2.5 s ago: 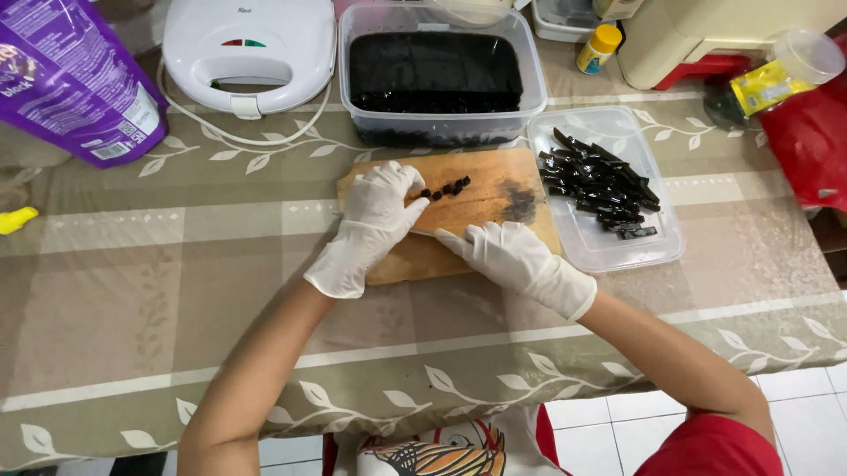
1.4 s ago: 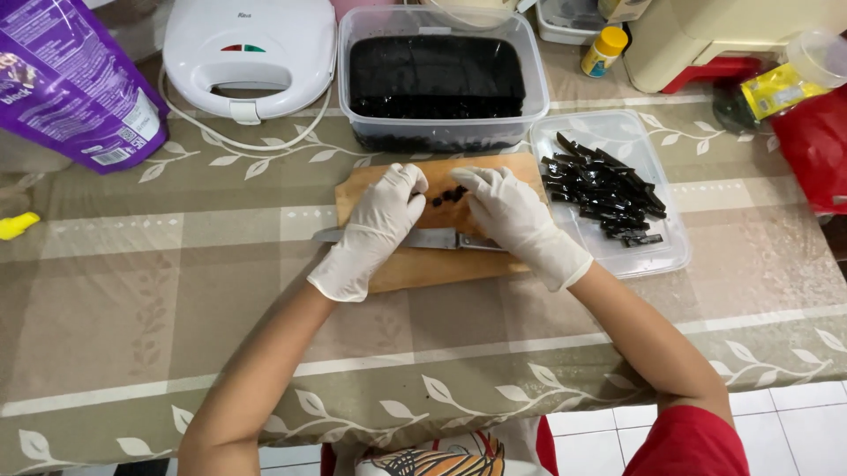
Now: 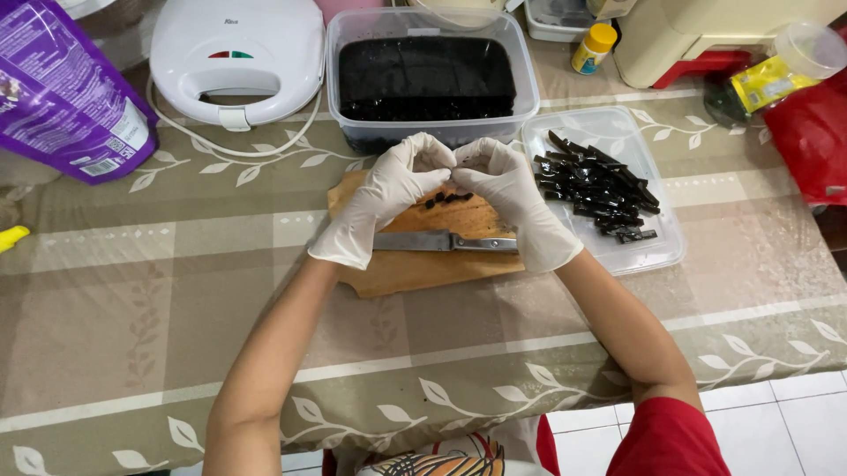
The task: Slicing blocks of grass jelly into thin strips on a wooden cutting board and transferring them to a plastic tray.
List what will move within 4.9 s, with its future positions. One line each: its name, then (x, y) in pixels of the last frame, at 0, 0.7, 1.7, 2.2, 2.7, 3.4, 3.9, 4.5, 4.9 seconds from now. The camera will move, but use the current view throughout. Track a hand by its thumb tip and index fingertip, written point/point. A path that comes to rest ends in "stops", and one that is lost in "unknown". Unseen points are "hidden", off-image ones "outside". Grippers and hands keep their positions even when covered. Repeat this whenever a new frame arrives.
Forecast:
left hand: (450, 175)/(450, 159) (420, 114)/(423, 107) (433, 212)/(430, 195) (432, 208)/(423, 201) (416, 109)/(405, 101) (440, 185)/(435, 162) (444, 204)/(432, 193) (435, 164)/(425, 151) (413, 100)/(397, 99)
right hand: (447, 175)/(454, 161) (476, 104)/(475, 90) (469, 201)/(462, 182) (464, 200)/(465, 190) (482, 200)/(475, 195) (476, 110)/(455, 98) (466, 196)/(458, 181) (458, 205)/(456, 189) (471, 183)/(467, 177)

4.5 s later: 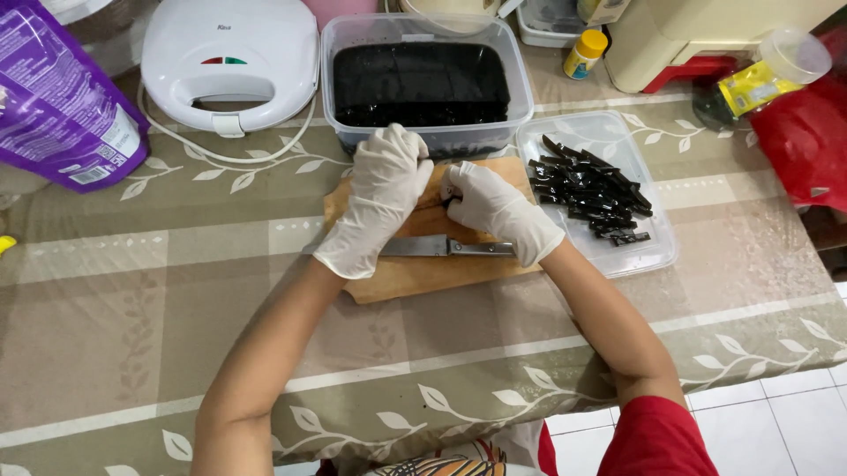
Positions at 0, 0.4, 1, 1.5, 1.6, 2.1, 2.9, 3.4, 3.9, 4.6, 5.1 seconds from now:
black grass jelly strip: hidden hidden hidden hidden hidden hidden hidden (577, 172) (555, 176) (428, 203) (430, 205)
left hand: (429, 168)/(418, 155) (406, 105)/(390, 103) (447, 170)/(430, 158) (448, 205)/(443, 199) (446, 203)/(444, 197) (431, 111)/(428, 102) (568, 191)/(567, 178) (569, 180)/(562, 173) (541, 179)/(534, 175) (417, 209)/(409, 200) (414, 218)/(410, 207)
right hand: (452, 209)/(450, 193) (465, 187)/(461, 181) (474, 107)/(461, 108) (534, 158)/(526, 146) (559, 169)/(553, 157) (609, 187)/(603, 172) (597, 189)/(582, 176) (593, 187)/(585, 177) (562, 190)/(562, 175) (440, 205)/(430, 195) (443, 202)/(437, 197)

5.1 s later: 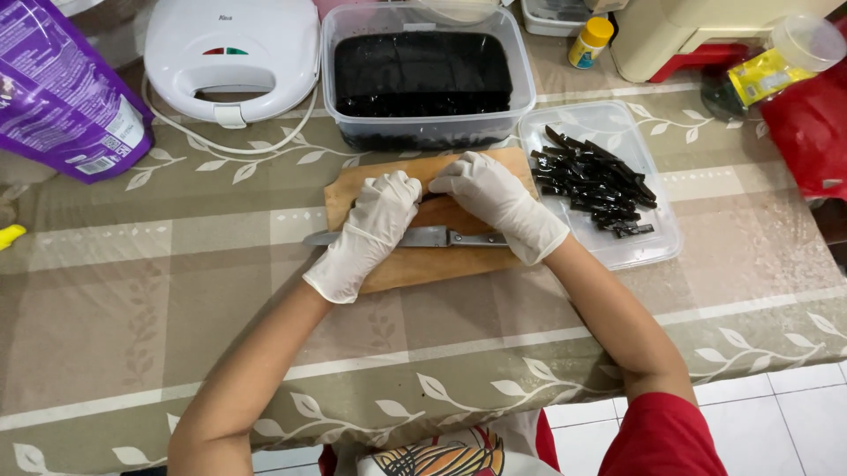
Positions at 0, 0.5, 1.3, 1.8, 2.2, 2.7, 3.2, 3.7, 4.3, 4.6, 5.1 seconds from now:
kitchen knife: (420, 237) (420, 237) (424, 229) (495, 232) (483, 234) (474, 236) (472, 234) (470, 239) (465, 237) (473, 242) (462, 244)
left hand: (416, 208)/(411, 198) (407, 203)/(399, 194) (404, 164)/(396, 154) (444, 196)/(435, 181) (443, 200)/(432, 187) (439, 201)/(431, 190) (435, 201)/(429, 191) (424, 208)/(418, 199) (419, 206)/(412, 199) stops
right hand: (445, 193)/(439, 187) (468, 186)/(454, 183) (466, 259)/(456, 232) (512, 269)/(514, 250) (506, 277)/(494, 232) (500, 278)/(485, 236) (496, 271)/(481, 230) (497, 282)/(483, 242) (492, 273)/(475, 235) (498, 281)/(483, 242) (489, 284)/(473, 244)

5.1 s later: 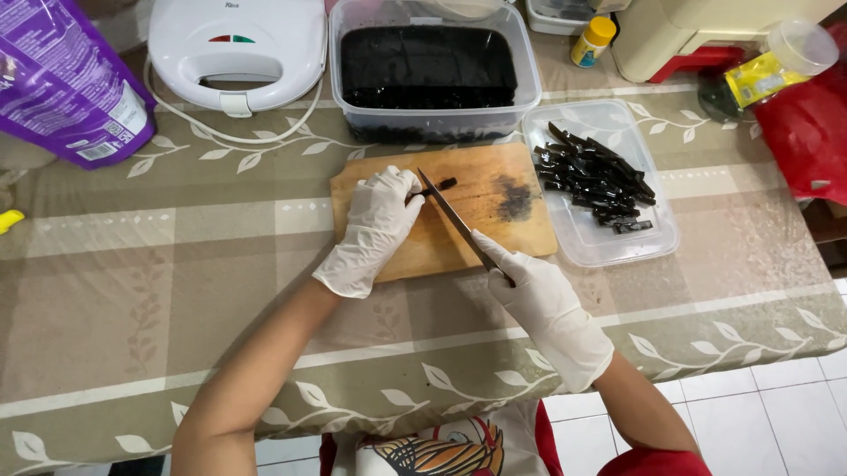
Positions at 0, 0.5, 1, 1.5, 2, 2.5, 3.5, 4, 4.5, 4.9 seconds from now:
kitchen knife: (468, 235) (466, 235) (463, 236) (457, 234) (469, 230) (420, 228) stops
left hand: (421, 200)/(416, 193) (406, 186)/(400, 181) (419, 200)/(416, 192) (419, 200)/(414, 193) (417, 182)/(408, 173) (422, 195)/(416, 182) (420, 198)/(417, 188) (419, 199)/(413, 191) (417, 197)/(408, 195) (413, 157)/(408, 154)
right hand: (493, 275)/(479, 236) (491, 275)/(476, 235) (490, 280)/(476, 240) (482, 275)/(467, 235) (493, 272)/(482, 238) (467, 238)/(424, 219) (455, 200)/(446, 176) (454, 191)/(467, 184) (460, 129)/(469, 114) (473, 91)/(467, 80)

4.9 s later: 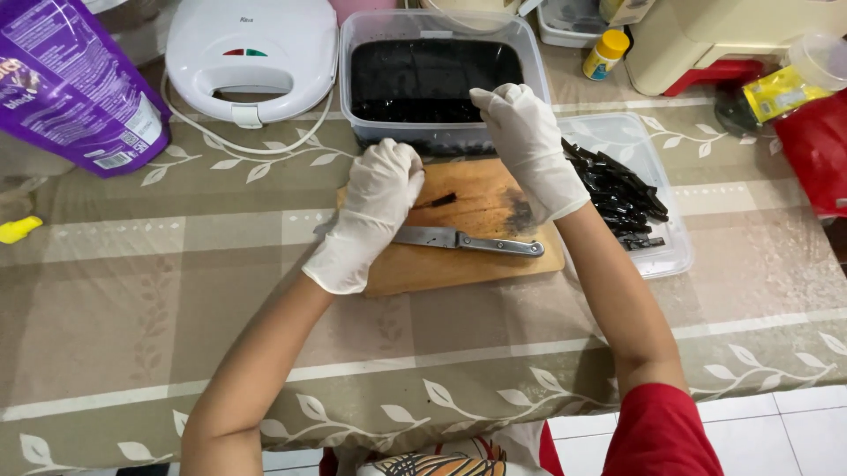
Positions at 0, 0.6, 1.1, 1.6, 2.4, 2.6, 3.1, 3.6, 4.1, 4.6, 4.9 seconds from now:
left hand: (420, 171)/(414, 167) (407, 107)/(403, 112) (437, 201)/(430, 192) (437, 206)/(430, 203) (438, 197)/(428, 194) (439, 193)/(428, 191) (437, 185)/(425, 185) (432, 164)/(420, 164) (413, 92)/(406, 98) (496, 97)/(471, 104) (586, 172)/(557, 160)
right hand: (481, 106)/(476, 95) (456, 200)/(441, 185) (458, 204)/(469, 199) (491, 113)/(489, 102) (447, 207)/(450, 196) (447, 210)/(450, 199) (453, 201)/(465, 190) (507, 111)/(506, 100) (509, 112)/(503, 101) (574, 52)/(558, 38) (616, 67)/(606, 38)

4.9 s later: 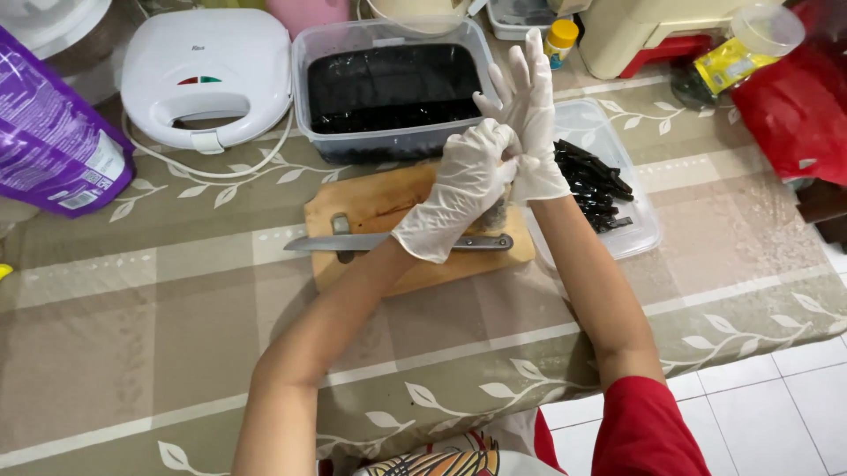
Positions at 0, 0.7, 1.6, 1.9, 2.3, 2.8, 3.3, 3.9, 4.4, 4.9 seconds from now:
black grass jelly strip: hidden hidden hidden hidden hidden (597, 214) (598, 214) (597, 205) (530, 192) (419, 198)
left hand: (536, 162)/(508, 154) (615, 175)/(600, 166) (575, 125)/(626, 116) (591, 192)/(590, 187) (578, 215)/(581, 202) (584, 221)/(589, 208) (585, 219)/(592, 206) (601, 211)/(599, 197) (532, 199)/(534, 187) (412, 211)/(403, 196)
right hand: (544, 59)/(537, 31) (659, 95)/(661, 53) (556, 230)/(559, 221) (631, 199)/(625, 189) (611, 217)/(607, 205) (601, 224)/(605, 207) (595, 226)/(601, 206) (605, 215)/(608, 201) (536, 204)/(536, 185) (415, 205)/(410, 196)

